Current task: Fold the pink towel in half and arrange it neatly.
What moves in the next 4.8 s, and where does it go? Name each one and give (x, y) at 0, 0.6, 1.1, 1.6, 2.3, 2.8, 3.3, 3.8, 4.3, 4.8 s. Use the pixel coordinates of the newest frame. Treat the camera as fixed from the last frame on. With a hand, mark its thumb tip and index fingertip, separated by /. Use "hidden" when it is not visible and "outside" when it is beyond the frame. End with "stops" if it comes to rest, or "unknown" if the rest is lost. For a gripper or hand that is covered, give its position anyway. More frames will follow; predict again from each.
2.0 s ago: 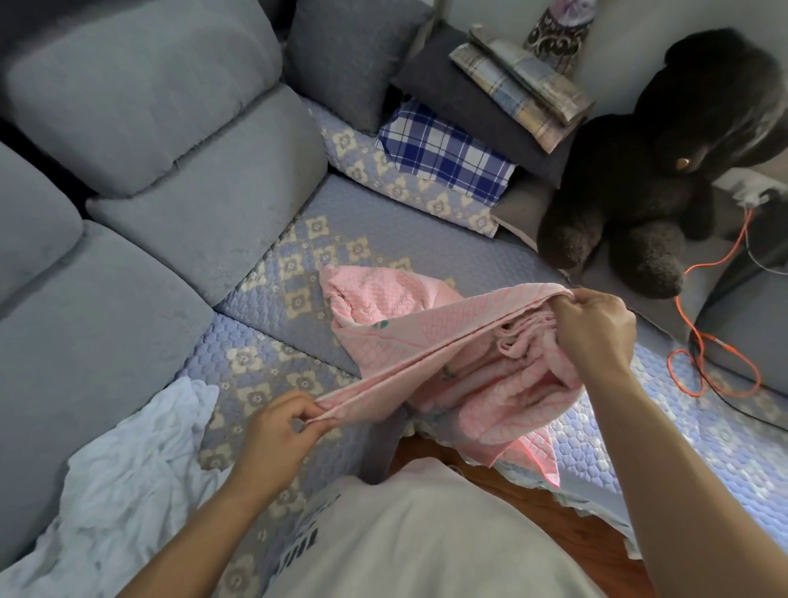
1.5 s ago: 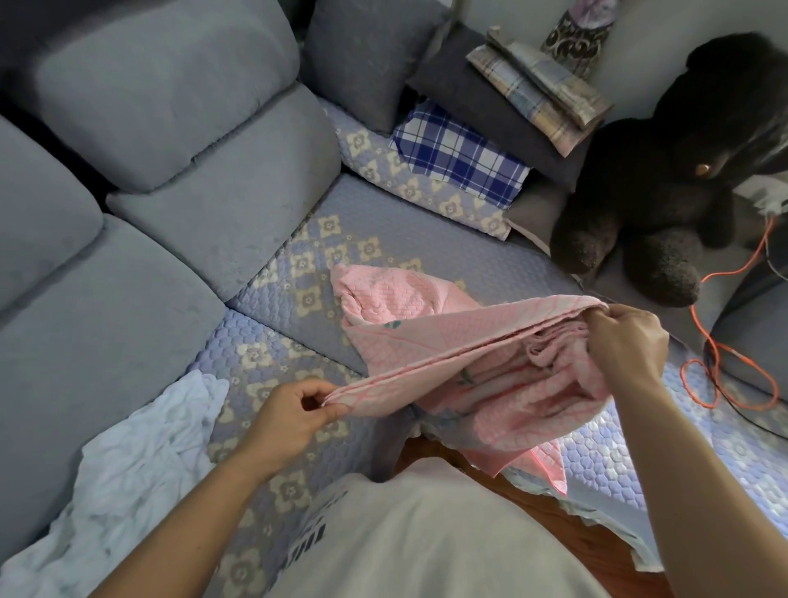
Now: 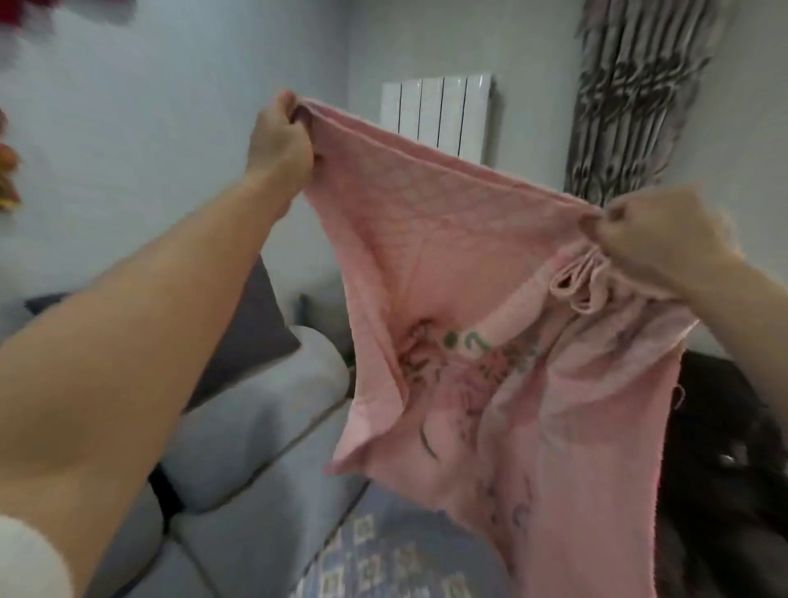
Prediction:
pink floral towel: (492, 345) (426, 561) outside outside outside outside outside outside outside outside
left hand: (295, 128)/(311, 129) outside outside outside outside outside outside outside outside outside
right hand: (581, 214)/(606, 229) outside outside outside outside outside outside outside outside outside

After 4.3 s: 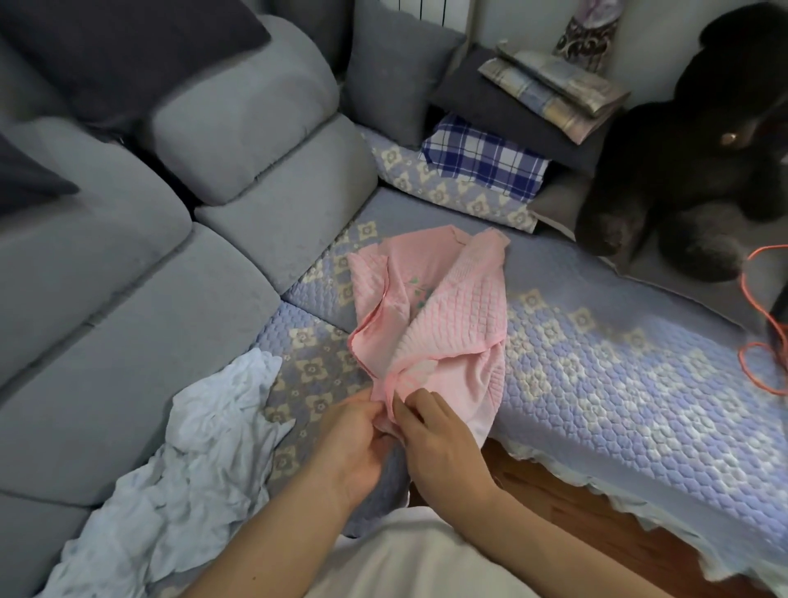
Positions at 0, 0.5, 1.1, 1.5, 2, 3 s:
pink floral towel: (433, 323) (444, 324) (518, 336) (558, 288) (588, 253) (567, 245)
left hand: (392, 418)/(407, 402) (393, 366)/(398, 367) (487, 258)/(509, 234) (590, 139)/(634, 122) (719, 10)/outside outside
right hand: (405, 431)/(394, 412) (438, 441)/(418, 406) (485, 489)/(505, 464) (486, 468)/(523, 456) (501, 411)/(546, 415) (598, 417)/(625, 426)

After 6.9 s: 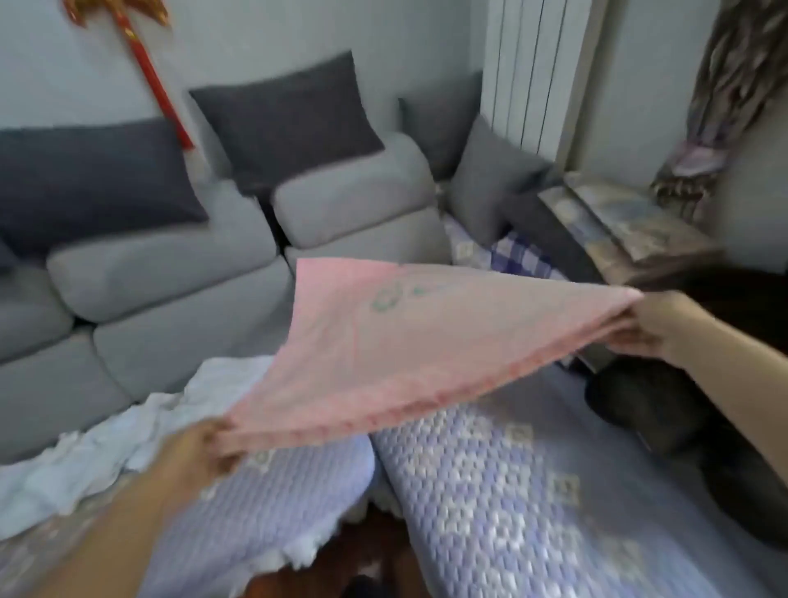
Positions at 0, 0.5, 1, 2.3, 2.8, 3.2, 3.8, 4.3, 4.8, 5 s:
pink floral towel: (412, 339) (459, 459) (501, 479) (455, 425) (459, 416) (451, 417) (446, 444) (456, 411) stops
left hand: (224, 435)/(237, 433) outside outside (324, 380)/(310, 373) (363, 387)/(368, 375) (328, 359)/(320, 363) (315, 368)/(310, 373) (378, 407)/(367, 409) (377, 408)/(368, 419) (392, 410)/(381, 421)
right hand: (638, 314)/(611, 312) (725, 536)/(704, 531) outside (432, 493)/(433, 495) (439, 485)/(456, 507) (442, 493)/(460, 509) outside (391, 428)/(400, 417) (377, 416)/(378, 410) (370, 415)/(379, 404)

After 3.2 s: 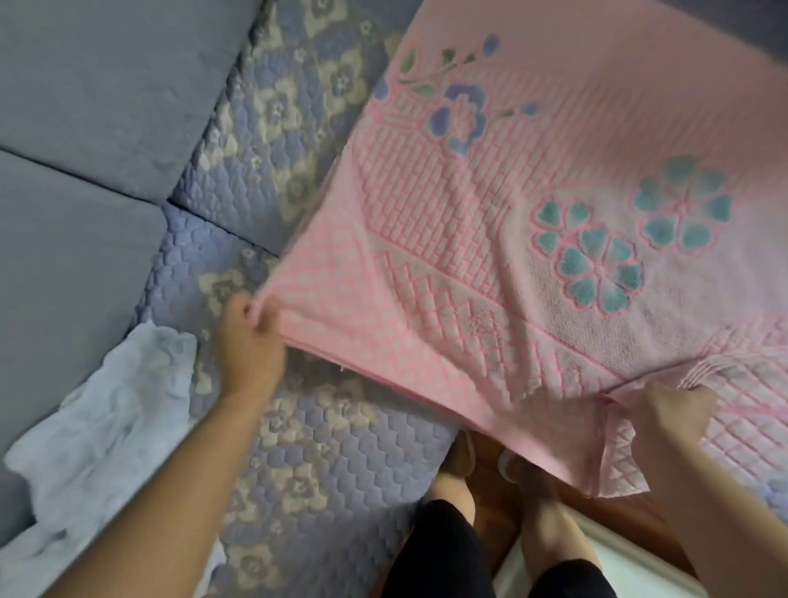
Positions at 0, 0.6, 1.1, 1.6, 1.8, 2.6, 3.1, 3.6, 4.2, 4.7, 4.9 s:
pink floral towel: (573, 240) (611, 304) (779, 295) (753, 284) (761, 287) hidden hidden hidden hidden (682, 213) (646, 270)
left hand: (280, 301)/(271, 323) (272, 339)/(264, 344) (762, 565)/(700, 574) (733, 549)/(697, 573) outside/(745, 557) unknown
right hand: (648, 387)/(683, 388) outside outside (766, 585)/outside outside/(778, 568) outside unknown

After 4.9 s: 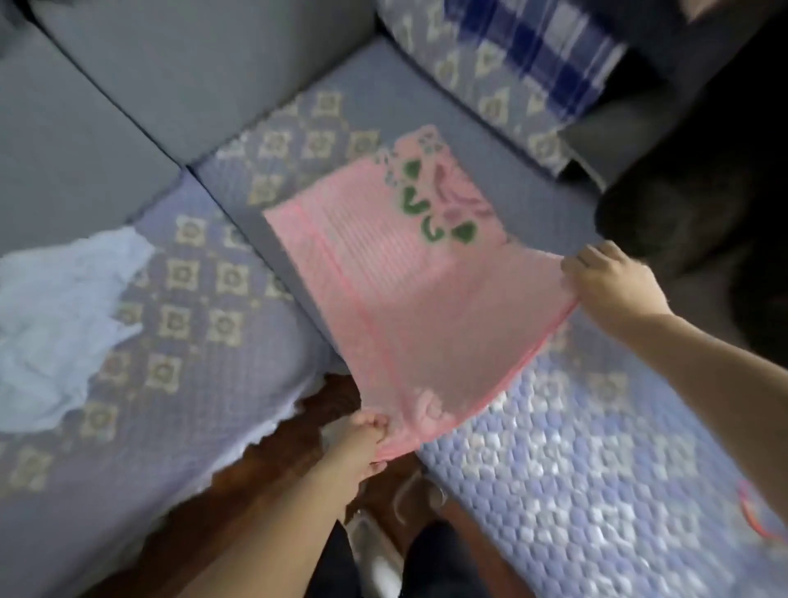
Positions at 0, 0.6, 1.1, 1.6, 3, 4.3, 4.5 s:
pink floral towel: (419, 290) (488, 324) (470, 324) (429, 278) (389, 231) (440, 280) (442, 279)
left hand: (382, 433)/(391, 425) (510, 532)/(515, 525) (332, 259)/(306, 250) (319, 286)/(329, 267) (279, 207)/(251, 219) (438, 403)/(429, 375) (414, 385)/(395, 372)
right hand: (588, 286)/(584, 277) (682, 439)/(678, 430) (454, 277)/(470, 254) (402, 175)/(440, 183) (398, 106)/(407, 102) (538, 272)/(540, 277) (517, 300)/(514, 306)

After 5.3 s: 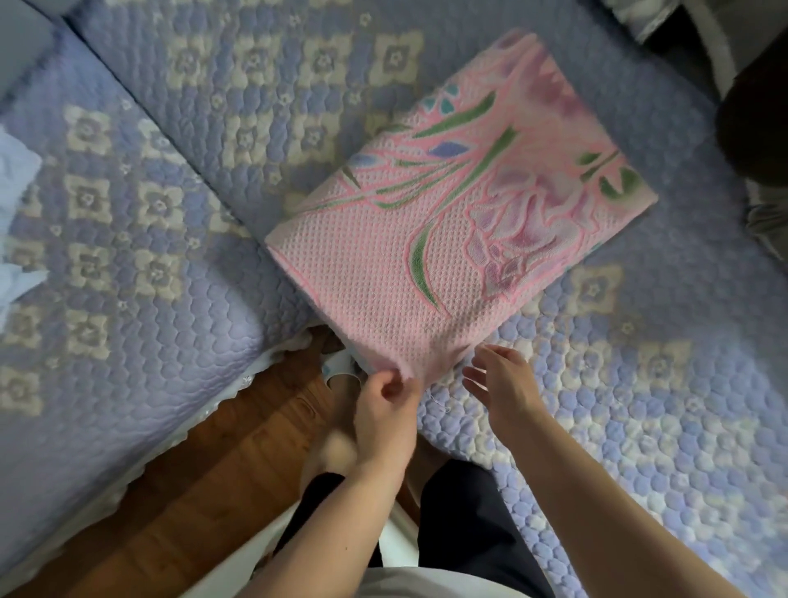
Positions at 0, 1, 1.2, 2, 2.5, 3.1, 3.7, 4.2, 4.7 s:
pink floral towel: (458, 207) (450, 213) (448, 212) (457, 205) (452, 211) (452, 211) (447, 227) stops
left hand: (413, 374)/(405, 370) (410, 381)/(403, 385) (418, 379)/(420, 380) (420, 377)/(412, 385) (480, 340)/(487, 293) (398, 233)/(405, 195) (405, 189)/(440, 176) (359, 198)/(401, 189) (372, 143)/(371, 165)
right hand: (477, 349)/(477, 352) (412, 407)/(414, 421) (495, 313)/(492, 321) (616, 197)/(640, 174) (569, 156)/(599, 124) (474, 102)/(498, 59) (499, 281)/(524, 247) (443, 351)/(476, 295) (498, 288)/(494, 291)

